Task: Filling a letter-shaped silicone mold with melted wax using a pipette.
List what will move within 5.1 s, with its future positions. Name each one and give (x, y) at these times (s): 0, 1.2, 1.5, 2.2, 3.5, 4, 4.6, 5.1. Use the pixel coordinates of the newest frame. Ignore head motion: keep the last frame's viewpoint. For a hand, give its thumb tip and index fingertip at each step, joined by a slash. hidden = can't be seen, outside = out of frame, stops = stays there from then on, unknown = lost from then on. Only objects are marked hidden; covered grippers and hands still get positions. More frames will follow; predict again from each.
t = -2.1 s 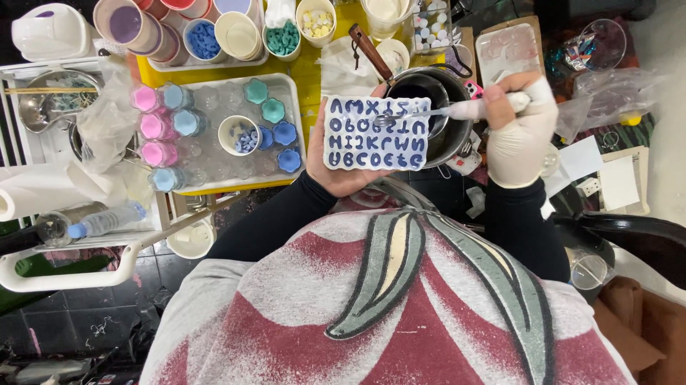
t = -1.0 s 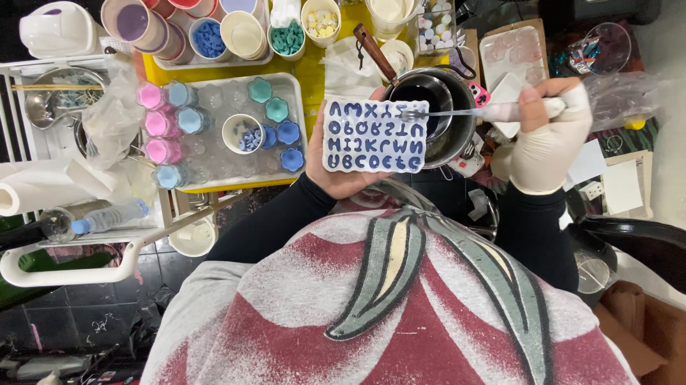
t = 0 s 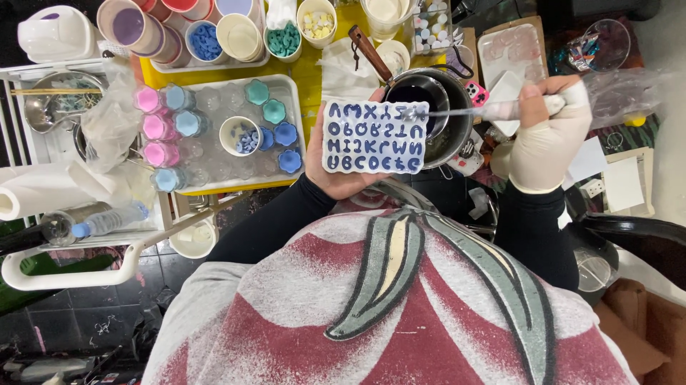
white silicone alphabet mold: (374, 137) (377, 133) (376, 130) (381, 131) (350, 124) (344, 123) (369, 109) (376, 115)
metal utensil with pale handle: (480, 111) (445, 119) (421, 135) (410, 129) (453, 129) (466, 119) (465, 117) (402, 143)
left hand: (320, 100)/(384, 91) (321, 97)/(385, 88) (326, 96)/(385, 84) (330, 96)/(390, 86) (295, 95)/(354, 78) (290, 97)/(346, 79) (317, 82)/(372, 66) (322, 85)/(381, 69)
right hand: (529, 90)/(533, 102) (486, 93)/(489, 101) (455, 112)/(461, 120) (444, 107)/(450, 111) (475, 126)/(483, 130) (505, 109)/(506, 116) (522, 99)/(516, 112) (436, 141)/(445, 144)

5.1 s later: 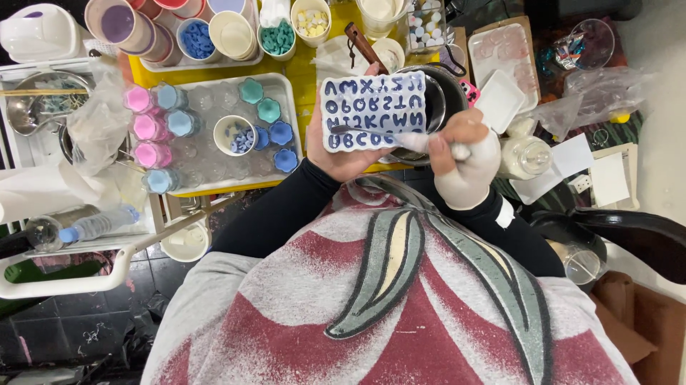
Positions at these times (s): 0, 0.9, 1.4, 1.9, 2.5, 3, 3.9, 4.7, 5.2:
white silicone alphabet mold: (374, 111) (378, 122) (381, 127) (380, 128) (383, 131) stops
metal utensil with pale handle: (401, 139) (471, 116) (423, 95) (459, 110) (429, 93) (418, 100) (395, 102) (398, 93) (400, 94)
left hand: (319, 81)/(378, 65) (327, 86)/(388, 74) (328, 89)/(389, 78) (330, 92)/(390, 80) (331, 91)/(393, 83) (337, 94)/(397, 88) stops
right hand: (435, 136)/(443, 139) (515, 110)/(513, 103) (455, 89)/(459, 81) (490, 95)/(497, 94) (464, 83)/(461, 78) (443, 83)/(444, 77) (413, 86)/(416, 79) (418, 76)/(420, 71) (418, 79)/(420, 74)

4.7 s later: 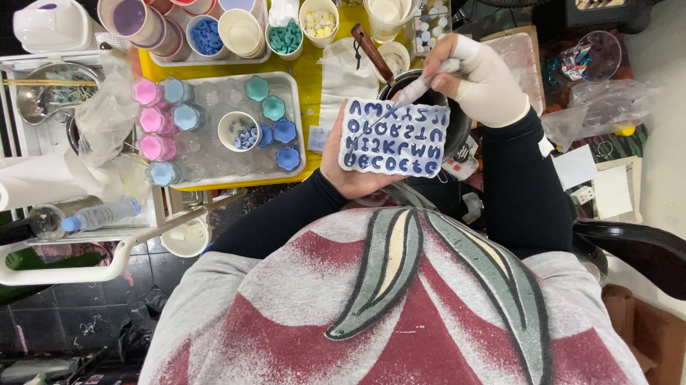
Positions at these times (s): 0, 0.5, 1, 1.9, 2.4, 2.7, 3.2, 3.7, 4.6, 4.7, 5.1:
metal utensil with pale handle: (407, 97) (409, 98) (413, 96) (394, 102) (448, 95) (403, 95) (439, 102) (391, 102) (441, 97) (421, 96) (436, 103)
right hand: (428, 81)/(430, 76) (428, 84)/(430, 79) (439, 77)/(441, 72) (415, 85)/(415, 78) (476, 74)/(481, 74) (430, 72)/(430, 66) (465, 80)/(465, 75) (409, 85)/(407, 82) (470, 77)/(469, 73) (449, 76)/(449, 72) (462, 82)/(461, 79)

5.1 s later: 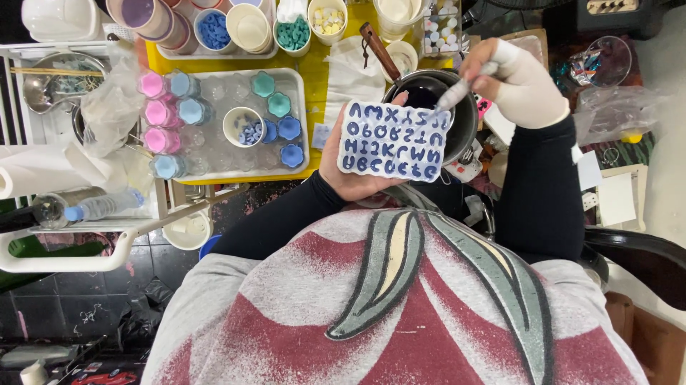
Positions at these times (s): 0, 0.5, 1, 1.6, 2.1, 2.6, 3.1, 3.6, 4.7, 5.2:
metal utensil with pale handle: (445, 103) (405, 97) (409, 106) (431, 100) (423, 98) (423, 114) (439, 113) (420, 95) (432, 112) (422, 111)
right hand: (472, 81)/(472, 79) (428, 75)/(428, 70) (430, 90)/(428, 83) (457, 85)/(461, 80) (451, 88)/(453, 80) (450, 106)/(454, 102) (470, 102)/(473, 100) (452, 85)/(457, 77) (468, 101)/(464, 98) (454, 106)/(457, 100)

